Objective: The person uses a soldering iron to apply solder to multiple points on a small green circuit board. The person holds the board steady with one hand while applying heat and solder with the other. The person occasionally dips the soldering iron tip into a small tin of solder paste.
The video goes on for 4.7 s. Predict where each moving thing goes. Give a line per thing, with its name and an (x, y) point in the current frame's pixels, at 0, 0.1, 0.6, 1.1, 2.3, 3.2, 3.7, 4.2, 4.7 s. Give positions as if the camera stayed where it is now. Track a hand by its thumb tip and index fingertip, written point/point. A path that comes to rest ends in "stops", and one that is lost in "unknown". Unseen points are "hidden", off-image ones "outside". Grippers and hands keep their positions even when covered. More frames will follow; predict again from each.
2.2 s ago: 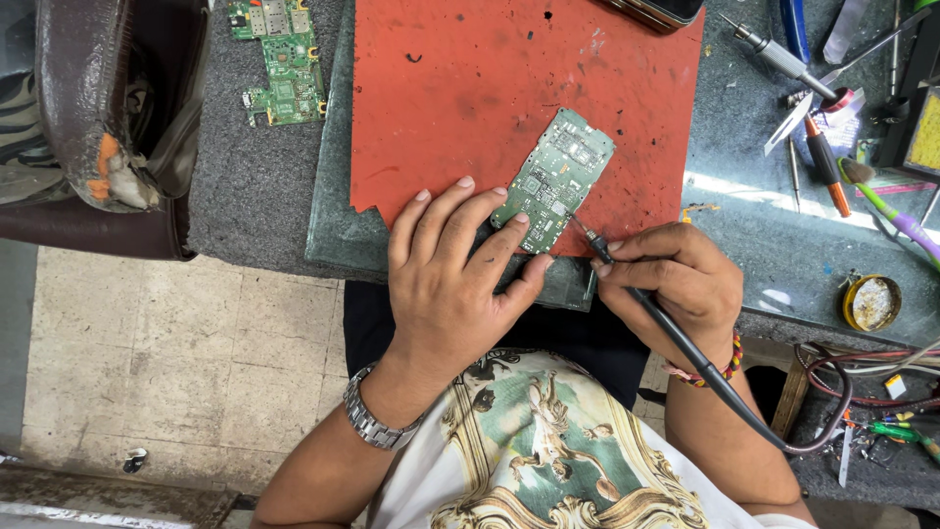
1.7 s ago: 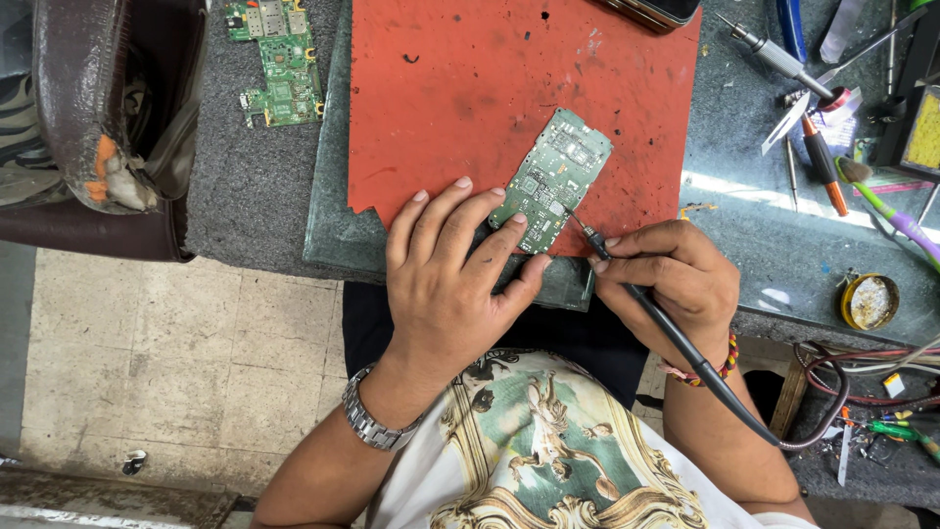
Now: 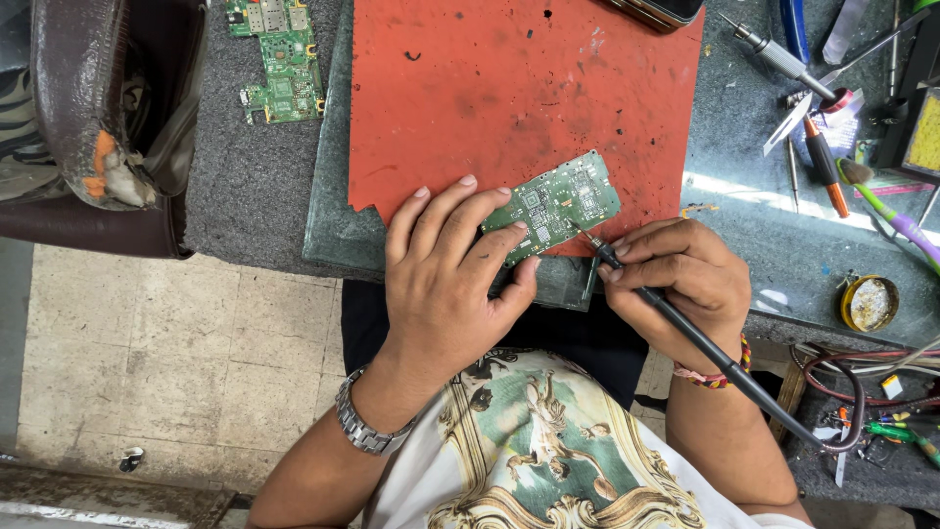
green rectangular circuit board: hidden hidden (544, 216) (540, 230) (554, 222) (560, 221) (563, 220) (567, 218) (571, 215)
black corded soldering iron: (686, 326) (687, 327) (672, 313) (658, 323) (672, 314) (666, 312) (663, 310) (665, 305) (673, 305)
right hand: (605, 280)/(621, 276) (607, 279)/(623, 276) (596, 261)/(616, 261) (584, 272)/(600, 272) (598, 263)/(612, 263) (592, 258)/(606, 258) (590, 256)/(606, 257) (593, 254)/(606, 253) (599, 253)/(614, 253)

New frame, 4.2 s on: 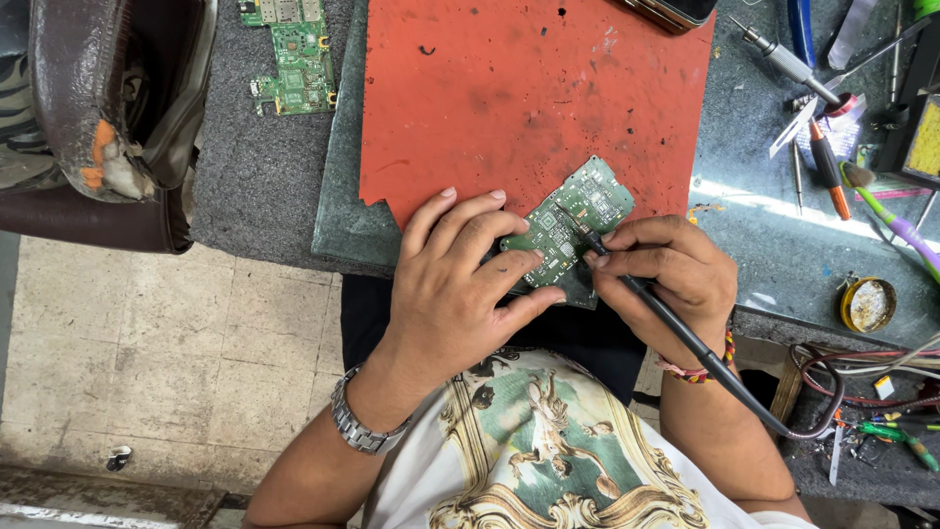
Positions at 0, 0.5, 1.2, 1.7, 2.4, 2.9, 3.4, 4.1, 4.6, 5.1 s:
green rectangular circuit board: (570, 224) (574, 222) (580, 217) hidden hidden (587, 213) stops
black corded soldering iron: (665, 314) (674, 315) (691, 305) (690, 301) (701, 313) (697, 315) (720, 299) (718, 294) stops
right hand: (594, 261)/(608, 261) (600, 260)/(615, 260) (617, 247)/(635, 248) (618, 242)/(635, 243) (624, 254)/(641, 253) (622, 257)/(640, 256) (648, 228)/(667, 234) (649, 226)/(664, 231) (646, 223)/(663, 230) (644, 219)/(660, 228)

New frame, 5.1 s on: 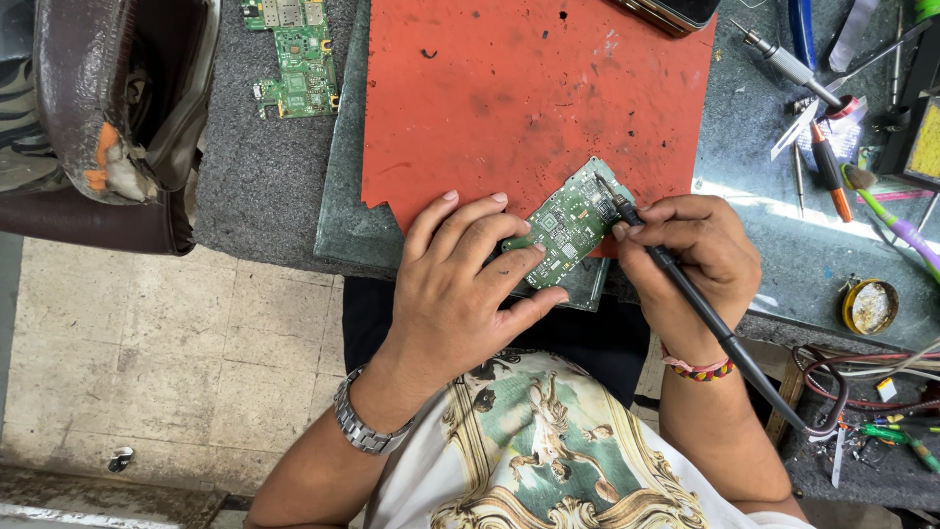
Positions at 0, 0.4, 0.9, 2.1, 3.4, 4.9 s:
black corded soldering iron: (696, 301) (697, 301) (717, 310) (712, 311) (709, 318) (681, 342)
right hand: (627, 232)/(642, 242) (627, 230)/(644, 236) (647, 235)/(665, 246) (645, 233)/(666, 242) (644, 236)/(662, 249) (612, 277)/(626, 277)

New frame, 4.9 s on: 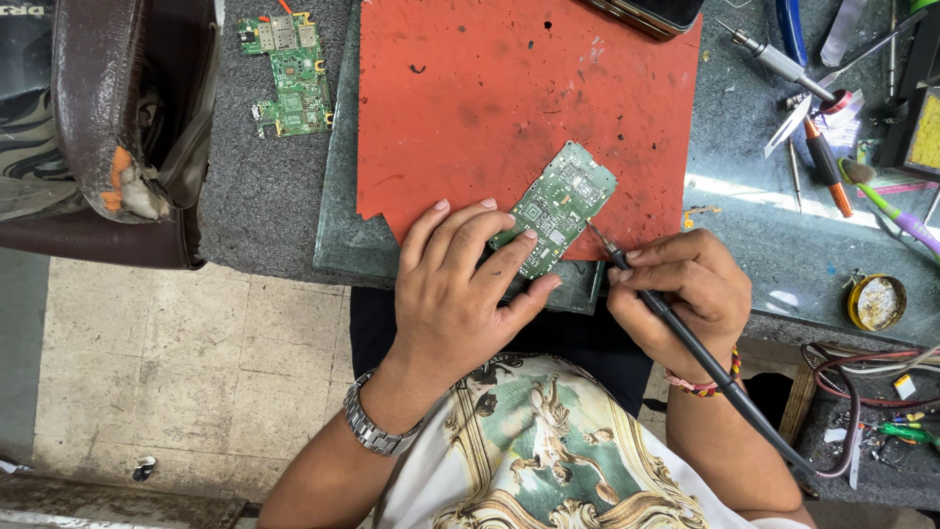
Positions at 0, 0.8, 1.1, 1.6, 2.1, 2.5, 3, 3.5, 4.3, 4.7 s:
black corded soldering iron: (690, 341) (717, 319) (844, 282) (906, 295) outside (873, 322) (680, 327) (676, 325) (688, 310) (689, 319)
right hand: (618, 276)/(631, 276) (639, 261)/(666, 263) (809, 215)/(828, 233) (869, 201)/(882, 206) (900, 229)/(915, 238) (843, 290)/(829, 308) (621, 274)/(637, 273) (614, 268)/(625, 266) (622, 259)/(638, 258) (620, 265)/(638, 267)

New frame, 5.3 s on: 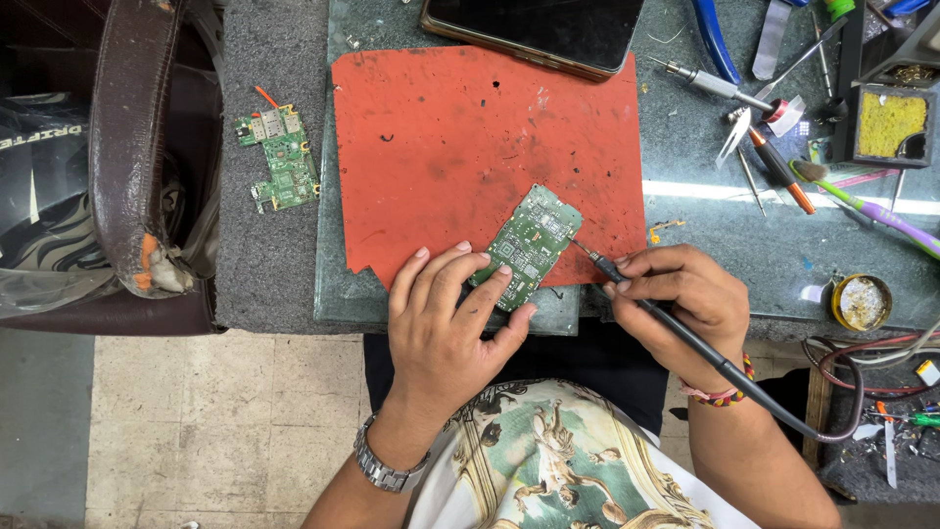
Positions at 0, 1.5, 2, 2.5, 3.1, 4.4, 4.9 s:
black corded soldering iron: (690, 338) (693, 333) (693, 334) (694, 333) (698, 328) (730, 331) (729, 331)
right hand: (613, 289)/(629, 289) (614, 287)/(630, 284) (614, 287)/(630, 284) (617, 282)/(632, 282) (624, 280)/(640, 280) (629, 309)/(640, 305) (630, 311)/(641, 307)

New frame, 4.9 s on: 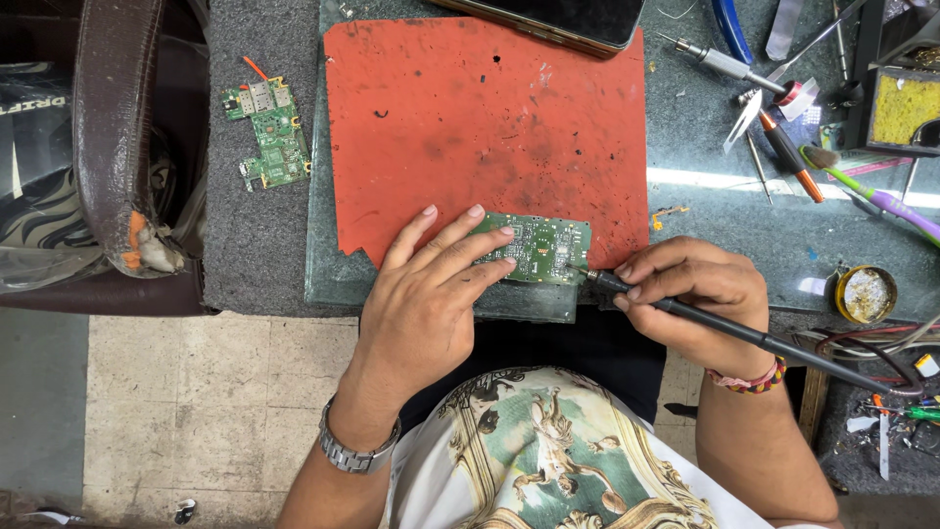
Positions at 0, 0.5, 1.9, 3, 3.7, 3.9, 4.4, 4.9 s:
black corded soldering iron: (727, 326) (727, 327) (727, 327) (724, 324) (723, 323) (722, 324) (722, 325) (739, 310)
right hand: (628, 303)/(640, 299) (629, 303)/(638, 299) (630, 304)/(642, 301) (630, 296)/(641, 292) (626, 293)/(636, 289) (627, 293)/(639, 289) (629, 294)/(642, 290) (650, 280)/(666, 277)

